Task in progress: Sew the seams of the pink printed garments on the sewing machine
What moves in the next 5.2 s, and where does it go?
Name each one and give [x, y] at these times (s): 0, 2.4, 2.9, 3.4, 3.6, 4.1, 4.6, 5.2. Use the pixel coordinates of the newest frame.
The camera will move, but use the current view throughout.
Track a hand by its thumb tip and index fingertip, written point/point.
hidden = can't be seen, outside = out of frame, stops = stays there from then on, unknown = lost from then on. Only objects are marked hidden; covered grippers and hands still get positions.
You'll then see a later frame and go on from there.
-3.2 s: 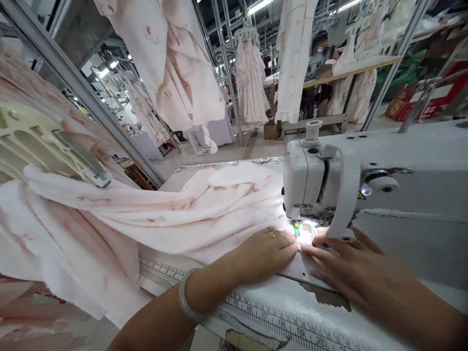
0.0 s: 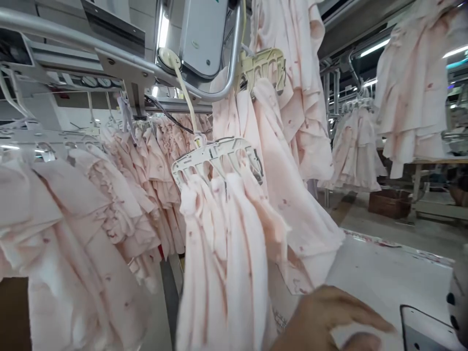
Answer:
small pink yoke piece with ruffles: hidden outside outside [344, 321] [345, 324] [346, 320] [344, 329] [349, 309]
left hand: [360, 322]/[363, 305] [321, 264]/[330, 267] [371, 298]/[389, 307] outside outside outside outside outside

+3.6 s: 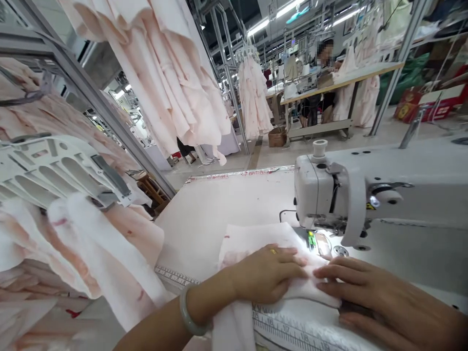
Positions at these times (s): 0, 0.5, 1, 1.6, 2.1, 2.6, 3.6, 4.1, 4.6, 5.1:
small pink yoke piece with ruffles: [250, 255] [250, 252] [248, 262] [251, 242] [250, 238] [249, 239] [248, 237] [245, 238] [242, 276] [262, 292]
left hand: [293, 282]/[311, 281] [298, 270]/[314, 268] [295, 254]/[310, 255] [296, 255]/[311, 260] [293, 250]/[311, 262] [308, 262]/[311, 266] [299, 248]/[307, 244] [293, 243]/[308, 243] [252, 214]/[253, 204] [317, 268]/[305, 256]
right hand: [342, 314]/[313, 286] [332, 300]/[314, 276] [330, 290]/[315, 268] [334, 284]/[317, 268] [336, 277]/[318, 269] [335, 279]/[322, 279] [331, 276]/[315, 256] [330, 275]/[313, 255] [330, 281]/[309, 262] [331, 284]/[315, 273]

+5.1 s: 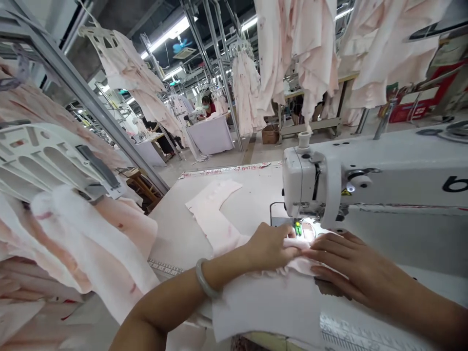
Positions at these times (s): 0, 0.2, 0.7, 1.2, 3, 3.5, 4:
small pink yoke piece with ruffles: [252, 278] [255, 274] [256, 275] [259, 274] [252, 248] [239, 235] [243, 256]
left hand: [303, 253]/[292, 244] [294, 237]/[289, 227] [291, 250]/[300, 245] [289, 248]/[299, 242] [279, 235]/[292, 230] [210, 233]/[205, 233] [297, 298]/[292, 265]
right hand: [314, 266]/[300, 257] [312, 268]/[304, 267] [312, 256]/[299, 248] [313, 252]/[296, 240] [321, 250]/[305, 241] unknown

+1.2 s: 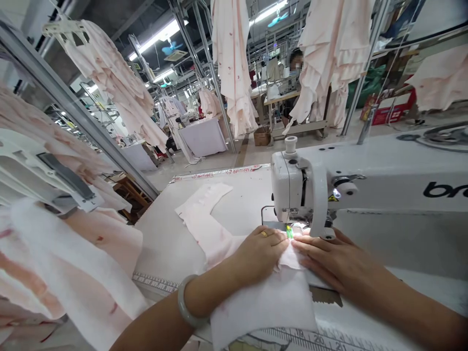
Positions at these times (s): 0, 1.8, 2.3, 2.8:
small pink yoke piece with ruffles: [250, 283] [244, 255] [231, 240] [233, 264]
left hand: [281, 253]/[290, 246] [270, 240]/[283, 234] [200, 240]/[196, 241] [288, 308]/[283, 271]

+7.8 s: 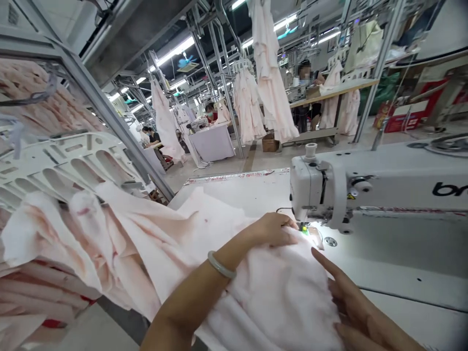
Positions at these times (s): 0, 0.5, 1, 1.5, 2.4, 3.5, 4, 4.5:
large pink printed garment panel: [212, 263] [219, 245] [219, 242] [220, 244] [222, 247] [220, 245] [222, 248] [222, 254]
left hand: [299, 242]/[296, 234] [305, 238]/[298, 238] [305, 247]/[298, 248] [301, 250]/[300, 248] [299, 244]/[297, 247] [293, 234]/[294, 237] [322, 299]/[316, 272] [297, 269]/[303, 273]
right hand: [332, 301]/[318, 252] [321, 266]/[309, 264] [331, 269]/[310, 271] [329, 265]/[312, 262] [327, 262]/[308, 256] [329, 256]/[310, 245] [331, 288]/[341, 293] [335, 344]/[317, 339]

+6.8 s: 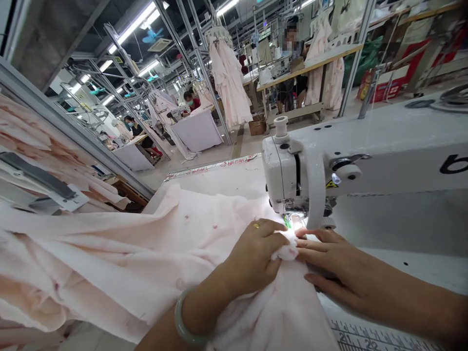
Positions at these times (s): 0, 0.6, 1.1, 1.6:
left hand: [275, 255]/[288, 253] [287, 267]/[297, 264] [282, 251]/[293, 246] [289, 258]/[297, 253]
right hand: [305, 273]/[281, 253] [317, 284]/[307, 294] [312, 269]/[299, 273] [311, 274]/[302, 280]

